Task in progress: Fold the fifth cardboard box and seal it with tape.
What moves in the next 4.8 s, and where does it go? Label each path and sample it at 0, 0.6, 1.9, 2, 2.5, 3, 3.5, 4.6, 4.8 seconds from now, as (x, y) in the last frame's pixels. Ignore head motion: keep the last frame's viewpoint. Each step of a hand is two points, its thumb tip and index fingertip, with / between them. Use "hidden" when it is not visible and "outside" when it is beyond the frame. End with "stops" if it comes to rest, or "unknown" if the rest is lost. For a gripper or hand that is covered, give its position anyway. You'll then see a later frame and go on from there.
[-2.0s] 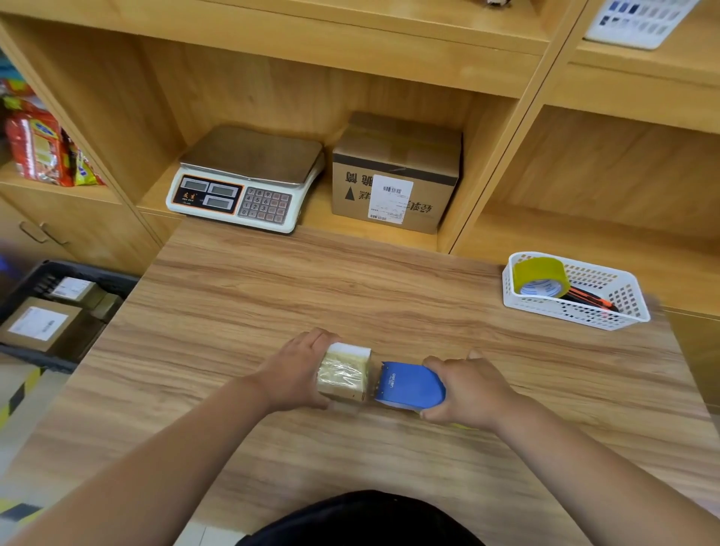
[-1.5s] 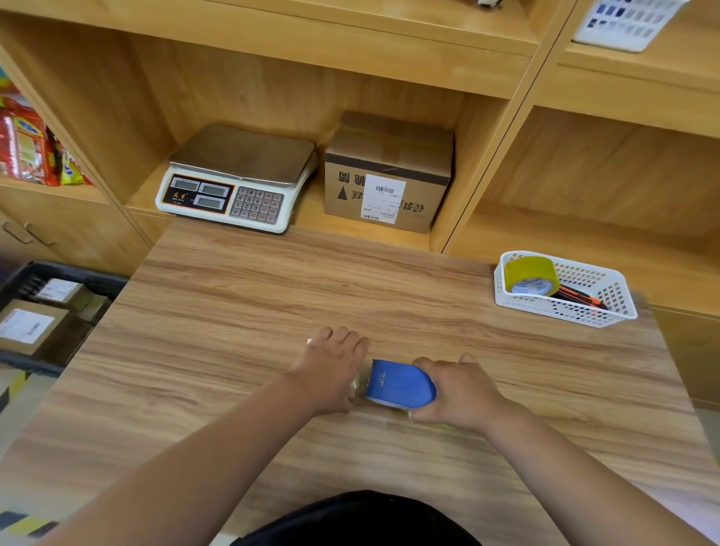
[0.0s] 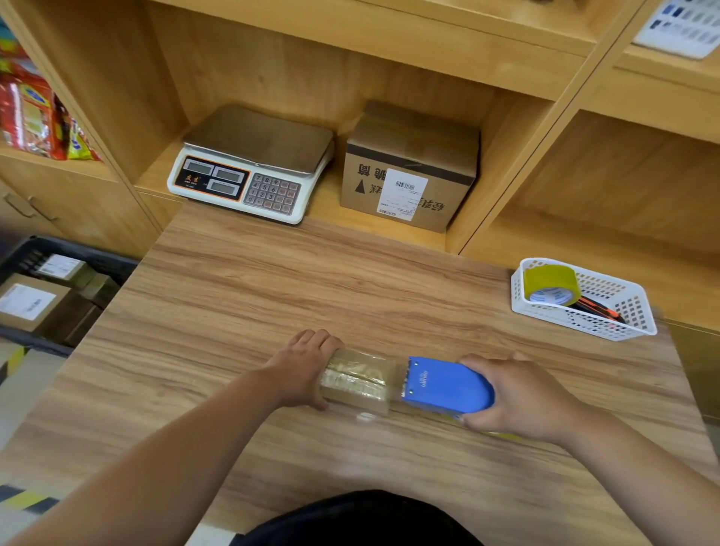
small taped cardboard box: (356, 381) (359, 379) (358, 371) (354, 372) (362, 386) (372, 384) (388, 401) (392, 406) (393, 410)
blue tape dispenser: (452, 387) (445, 401) (423, 380) (417, 379) (418, 384) (466, 402) (481, 406) (447, 409) (449, 409)
left hand: (335, 403)/(343, 339) (337, 404)/(346, 337) (342, 405)/(352, 337) (345, 405)/(349, 323) (369, 408)/(373, 340) (376, 418)/(374, 334) (405, 370)/(412, 357) (408, 377)/(403, 386) (408, 376)/(400, 384)
right hand: (453, 415)/(453, 373) (449, 422)/(448, 381) (422, 411)/(429, 368) (417, 409)/(423, 368) (418, 414)/(424, 374) (468, 434)/(470, 388) (481, 440)/(477, 389) (444, 427)/(465, 386) (445, 425)/(467, 389)

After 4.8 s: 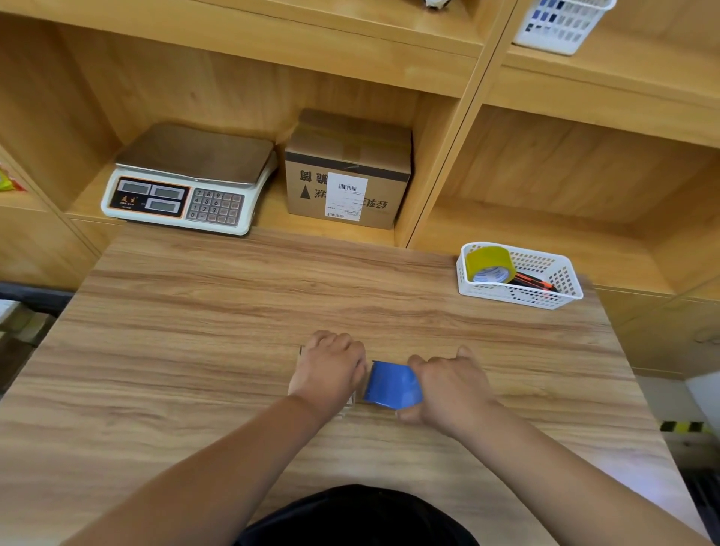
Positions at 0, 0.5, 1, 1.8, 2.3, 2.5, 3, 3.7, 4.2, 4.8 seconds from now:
small taped cardboard box: (348, 396) (348, 384) (345, 381) (342, 375) (343, 373) (343, 381) (326, 383) (307, 377) (312, 381) (308, 377)
blue tape dispenser: (397, 386) (426, 363) (441, 372) (444, 378) stops
left hand: (358, 362)/(353, 371) (351, 356)/(350, 368) (343, 353)/(354, 359) (338, 353)/(340, 305) (335, 351)/(345, 305) (341, 352)/(350, 307) (339, 405)/(320, 342) (319, 398)/(299, 342) (300, 345)/(300, 355) (298, 344)/(296, 356)
right hand: (396, 402)/(413, 366) (419, 386)/(444, 352) (442, 420)/(449, 384) (360, 359)/(361, 373) (365, 381)/(374, 360) (361, 386)/(366, 353) (342, 374)/(343, 346) (306, 384)/(313, 328) (305, 337)/(322, 345) (287, 397)/(313, 333)

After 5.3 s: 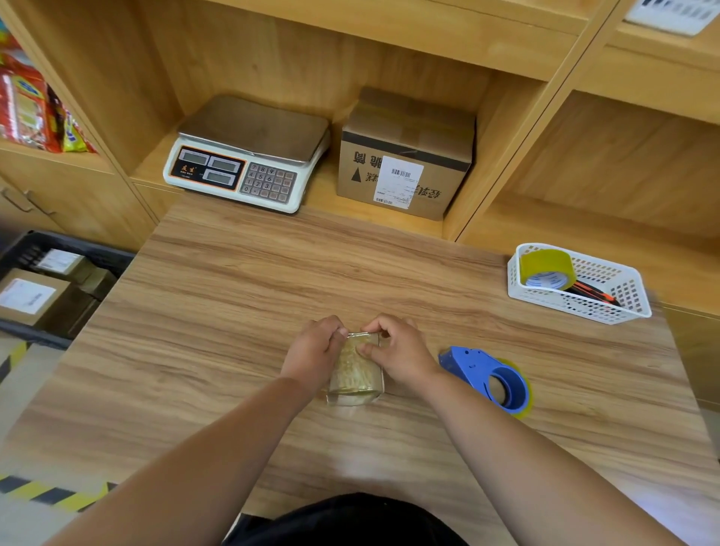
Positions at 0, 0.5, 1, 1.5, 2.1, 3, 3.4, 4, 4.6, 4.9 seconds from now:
small taped cardboard box: (354, 370) (353, 369) (355, 349) (354, 348) (355, 349) (352, 352) (349, 355) (350, 358) (356, 357) (357, 371)
left hand: (342, 328)/(341, 342) (341, 329)/(328, 331) (351, 352)/(344, 321) (347, 375)/(333, 323) (345, 376)/(354, 296) (356, 311)/(355, 313) (353, 305)/(350, 315) (352, 301)/(347, 314) (352, 351)/(344, 316) (356, 394)/(346, 325)
right hand: (354, 346)/(359, 334) (364, 328)/(368, 324) (360, 363)/(371, 350) (342, 365)/(388, 306) (352, 334)/(370, 315) (345, 348)/(365, 313) (353, 324)/(362, 320) (364, 320)/(367, 328) (350, 367)/(376, 326) (344, 390)/(374, 328)

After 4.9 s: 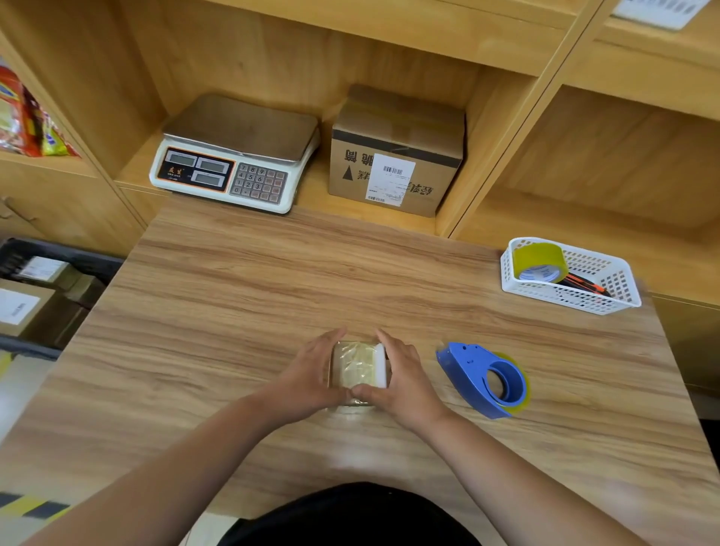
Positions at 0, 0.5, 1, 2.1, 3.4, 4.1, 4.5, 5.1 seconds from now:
small taped cardboard box: (358, 371) (360, 376) (358, 377) (358, 374) (358, 359) stops
left hand: (357, 394)/(345, 325) (361, 354)/(356, 339) (350, 338)/(348, 351) (344, 332)/(346, 344) (343, 370)/(344, 338) (345, 383)/(330, 338) (355, 383)/(343, 312) (360, 347)/(361, 312)
right hand: (345, 391)/(372, 327) (360, 344)/(374, 351) (358, 348)/(369, 348) (367, 339)/(368, 350) (358, 397)/(370, 373) (340, 375)/(377, 311) (349, 358)/(371, 315) (355, 334)/(366, 323)

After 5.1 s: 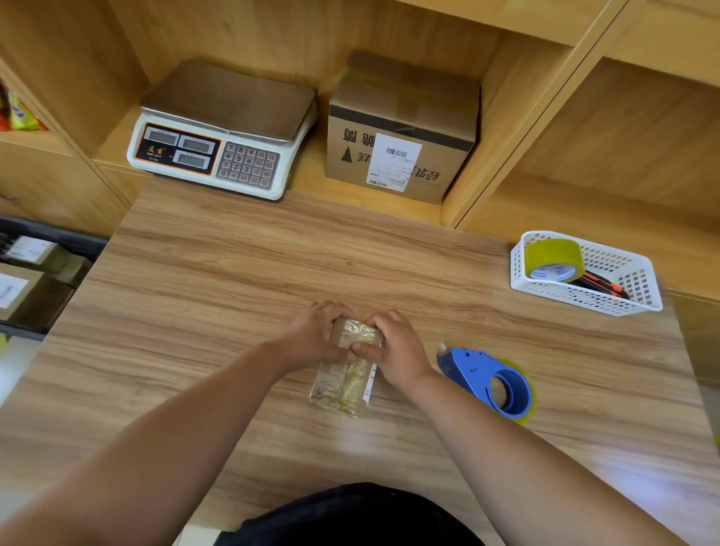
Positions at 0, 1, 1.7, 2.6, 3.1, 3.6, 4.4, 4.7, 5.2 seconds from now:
small taped cardboard box: (347, 369) (340, 376) (345, 365) (322, 367) (316, 386) (318, 383) (321, 385) (319, 385) (336, 377)
left hand: (354, 357)/(356, 317) (350, 322)/(359, 327) (349, 393)/(317, 323) (314, 410)/(288, 353) (331, 409)/(308, 327) (323, 349)/(312, 351) (315, 337)/(308, 352) (312, 337)/(309, 349) (295, 373)/(289, 350)
right hand: (348, 342)/(361, 329) (338, 365)/(364, 334) (363, 330)/(370, 356) (333, 345)/(349, 316) (313, 392)/(330, 333) (308, 391)/(331, 336) (318, 372)/(331, 340) (304, 409)/(329, 337) (325, 392)/(356, 337)

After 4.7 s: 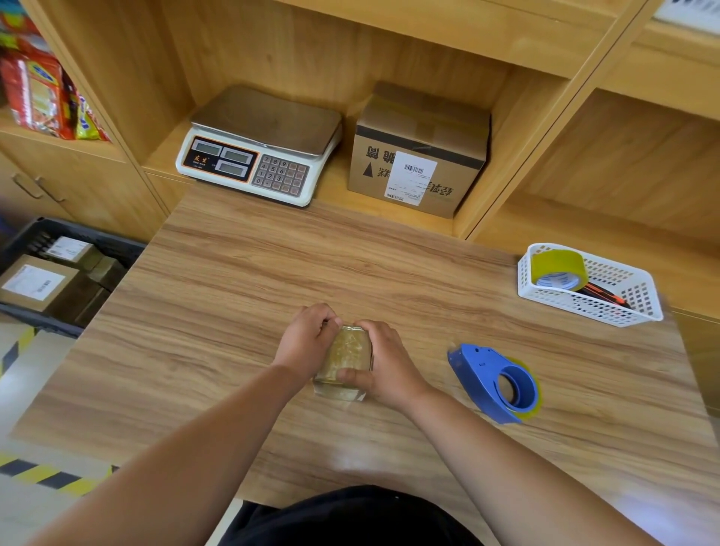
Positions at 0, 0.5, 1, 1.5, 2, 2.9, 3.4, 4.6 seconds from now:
small taped cardboard box: (343, 360) (358, 353) (358, 346) (354, 346) (371, 344) (373, 337) (366, 338) (354, 331)
left hand: (337, 318)/(334, 330) (321, 351)/(315, 332) (334, 354)/(305, 319) (339, 354)/(323, 337) (345, 341)/(339, 350) (351, 334)/(347, 333) (326, 327)/(326, 346) (326, 324)/(314, 337)
right hand: (333, 371)/(351, 321) (350, 361)/(376, 323) (380, 339)/(384, 332) (376, 336)/(391, 337) (386, 340)/(406, 348) (384, 333)/(399, 336) (386, 341)/(391, 357) (356, 338)/(387, 340)

